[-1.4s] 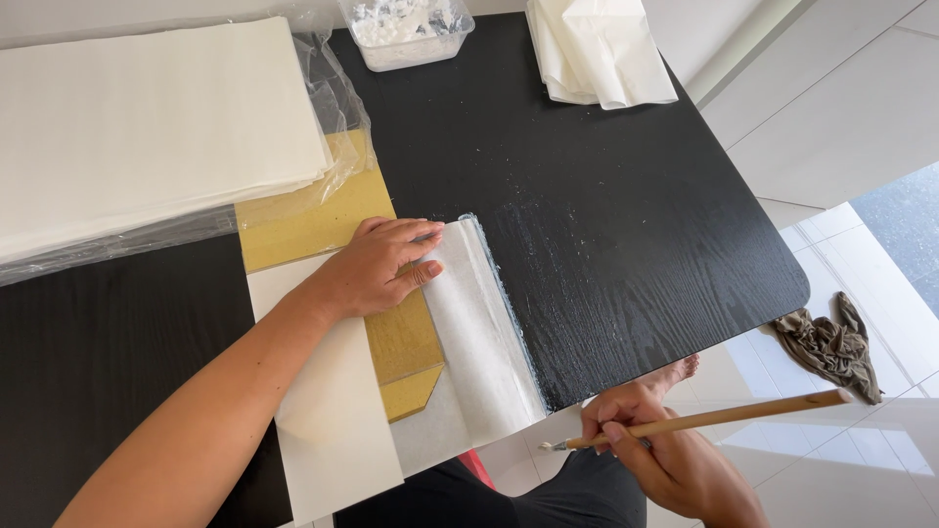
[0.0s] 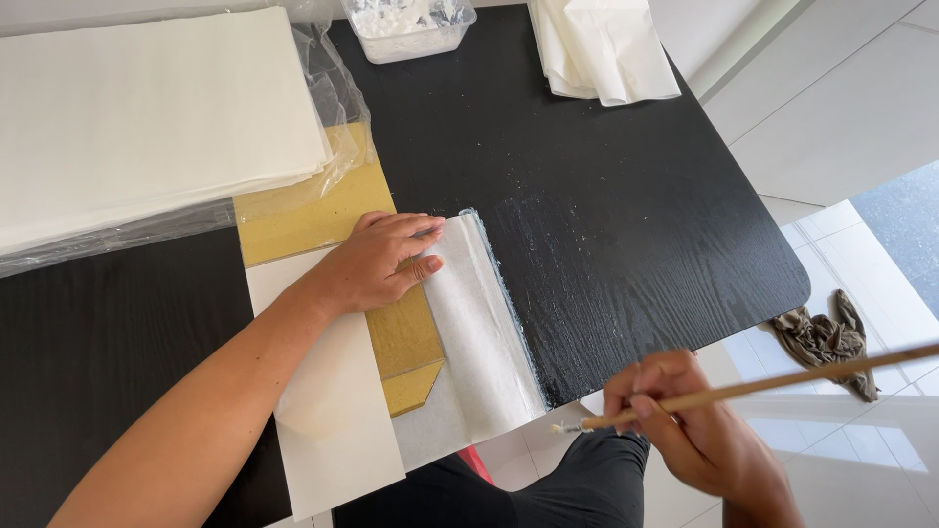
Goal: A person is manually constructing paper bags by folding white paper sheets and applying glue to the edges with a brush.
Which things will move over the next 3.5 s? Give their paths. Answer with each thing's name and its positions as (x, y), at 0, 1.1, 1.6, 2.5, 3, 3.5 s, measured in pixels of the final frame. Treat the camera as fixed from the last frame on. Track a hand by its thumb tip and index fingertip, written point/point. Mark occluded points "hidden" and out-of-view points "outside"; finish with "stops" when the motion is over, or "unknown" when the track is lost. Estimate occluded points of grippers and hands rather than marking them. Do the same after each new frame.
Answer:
wooden glue brush: (748, 389) (587, 193) (551, 121) outside (475, 16) (477, 18)
left hand: (439, 261)/(443, 235) (443, 257)/(441, 238) (441, 258)/(439, 237) (442, 263)/(423, 218) (444, 260)/(419, 220) (444, 262)/(422, 231)
right hand: (640, 399)/(637, 402) (539, 243)/(529, 231) (508, 168)/(502, 156) outside (438, 3)/(472, 14) (447, 250)/(430, 215)

